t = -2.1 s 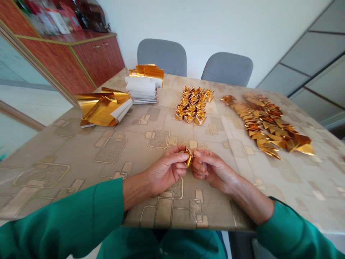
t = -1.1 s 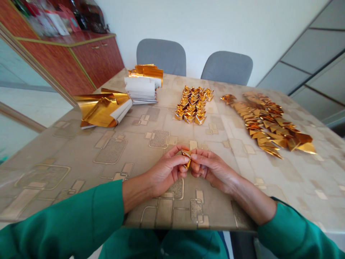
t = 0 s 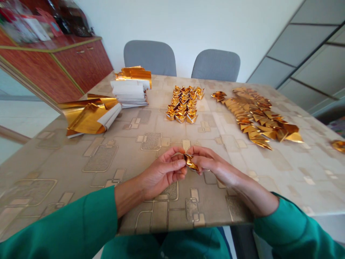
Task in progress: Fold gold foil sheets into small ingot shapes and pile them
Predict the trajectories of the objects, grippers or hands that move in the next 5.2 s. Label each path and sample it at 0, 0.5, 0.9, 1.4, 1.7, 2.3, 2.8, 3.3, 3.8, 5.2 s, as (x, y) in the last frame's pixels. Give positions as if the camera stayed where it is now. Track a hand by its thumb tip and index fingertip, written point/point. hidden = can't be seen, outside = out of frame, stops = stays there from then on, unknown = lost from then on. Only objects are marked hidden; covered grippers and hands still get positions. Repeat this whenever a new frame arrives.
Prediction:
small gold foil ingot: (190, 162) (187, 157) (188, 158) (185, 149) (184, 147) (210, 117) (202, 101) (200, 98) stops
gold foil sheet with white back: (89, 117) (89, 117) (89, 117) (89, 117) (89, 117) (89, 117) (89, 117) (89, 117) (89, 117) (85, 106)
left hand: (186, 163)/(184, 153) (189, 163)/(188, 154) (187, 159)/(188, 154) (183, 153)/(181, 146) (184, 153)/(180, 144) (180, 156)/(182, 149) (180, 158)/(185, 153) (180, 159)/(186, 155) (182, 155)/(185, 157) (76, 114)/(75, 121)
right hand: (190, 162)/(187, 162) (190, 153)/(189, 157) (188, 156)/(190, 156) (194, 145)/(189, 151) (190, 151)/(191, 148) (215, 119)/(213, 120) (207, 101)/(203, 102) (206, 98)/(201, 97) (208, 109)/(207, 109) (193, 145)/(192, 145)

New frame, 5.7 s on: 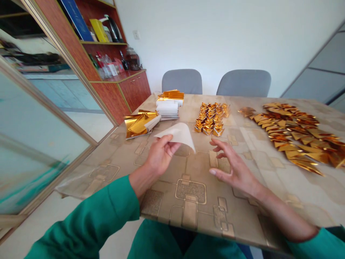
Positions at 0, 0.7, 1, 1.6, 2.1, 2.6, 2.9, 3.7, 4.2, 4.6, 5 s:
gold foil sheet with white back: (178, 135) (213, 170) (211, 174) (211, 164) stops
left hand: (172, 136)/(172, 133) (194, 173)/(200, 160) (199, 175)/(204, 175) (200, 165)/(200, 156) (209, 183)/(213, 166) (212, 201)/(214, 170) (211, 202)/(214, 171) (209, 197)/(215, 172) (176, 181)/(189, 168) (203, 179)/(209, 175) (204, 177)/(209, 173)
right hand: (209, 169)/(211, 140) (224, 180)/(213, 175) (227, 189)/(214, 176) (223, 163)/(226, 169) (221, 162)/(224, 164) (221, 160)/(225, 165) (221, 160)/(225, 164) (222, 182)/(217, 176) (222, 182)/(218, 176) (221, 179)/(217, 176) (241, 180)/(237, 180)

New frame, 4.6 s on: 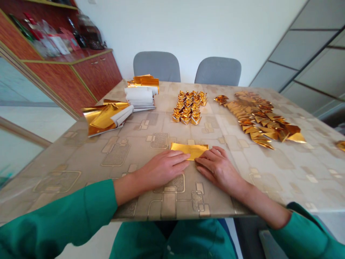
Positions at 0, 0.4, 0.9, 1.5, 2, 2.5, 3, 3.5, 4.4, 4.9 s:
left hand: (181, 169)/(187, 164) (182, 166)/(187, 162) (183, 157)/(184, 159) (180, 155)/(182, 157) (175, 152)/(174, 154) (178, 151)/(176, 151) (178, 150)/(175, 151) (178, 156)/(180, 154) (178, 164)/(184, 159) (178, 168)/(187, 163)
right hand: (198, 166)/(194, 163) (215, 164)/(212, 164) (190, 162)/(190, 157) (187, 156)/(191, 158) (183, 159)/(189, 160) (185, 155)/(190, 161) (187, 155)/(191, 159) (187, 155)/(188, 155) (186, 154)/(188, 153) (195, 161)/(190, 157)

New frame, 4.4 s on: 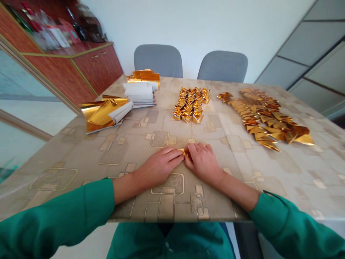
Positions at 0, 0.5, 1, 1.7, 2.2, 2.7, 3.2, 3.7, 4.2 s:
left hand: (177, 165)/(184, 159) (177, 168)/(187, 163) (183, 157)/(184, 152) (181, 150)/(183, 149) (186, 168)/(184, 164) (176, 172)/(171, 172) (170, 166)/(168, 169) (174, 168)/(178, 164) (176, 174)/(179, 168)
right hand: (187, 154)/(189, 153) (196, 161)/(191, 157) (204, 171)/(197, 164) (200, 169)/(191, 163) (192, 167)/(187, 161) (186, 164)/(187, 165) (184, 159)/(189, 163) (185, 160)/(187, 159) (191, 172)/(181, 163)

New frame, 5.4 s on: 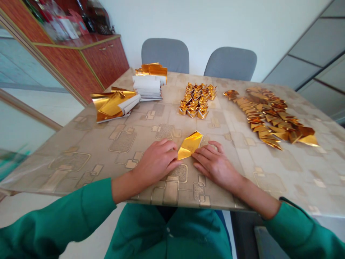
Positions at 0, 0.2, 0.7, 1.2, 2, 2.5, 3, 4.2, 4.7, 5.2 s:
gold foil sheet with white back: (190, 145) (190, 145) (189, 148) (196, 147) (194, 149) (194, 148) (193, 149) (195, 149) stops
left hand: (181, 162)/(175, 161) (184, 154)/(178, 153) (183, 154)/(181, 148) (187, 147)/(187, 150) (188, 159)/(188, 158) (185, 160)/(193, 154) (185, 161)/(191, 155) (185, 161)/(195, 153) (184, 165)/(193, 153) (183, 167)/(194, 155)
right hand: (194, 163)/(191, 158) (195, 153)/(195, 156) (193, 143)/(191, 140) (204, 147)/(205, 150) (200, 148)/(200, 150) (197, 145)/(199, 147) (196, 146)/(199, 147) (200, 154)/(197, 147) (196, 152)/(202, 149) (200, 149)/(202, 147)

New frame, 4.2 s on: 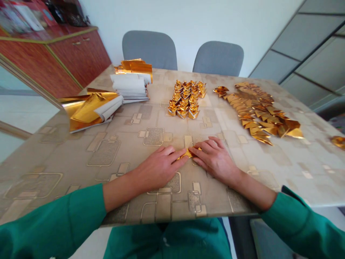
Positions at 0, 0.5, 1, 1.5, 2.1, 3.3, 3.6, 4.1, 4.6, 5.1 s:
gold foil sheet with white back: (188, 153) (190, 153) (190, 153) (188, 153) (190, 151) (185, 155) (185, 153) (179, 150) (186, 149) (187, 150)
left hand: (178, 168)/(188, 157) (177, 172)/(186, 158) (176, 175)/(187, 160) (171, 178)/(184, 161) (179, 176)/(186, 157) (181, 155)/(180, 153) (185, 153)/(184, 154) (178, 135)/(178, 142) (184, 153)/(184, 157) (184, 152)/(186, 149)
right hand: (194, 158)/(190, 150) (189, 156)/(196, 152) (193, 152)/(196, 150) (196, 150)/(195, 150) (195, 150)/(195, 149) (194, 149)/(193, 151) (191, 149)/(192, 150) (192, 154)/(195, 157) (191, 149)/(193, 152) (190, 149)/(192, 152)

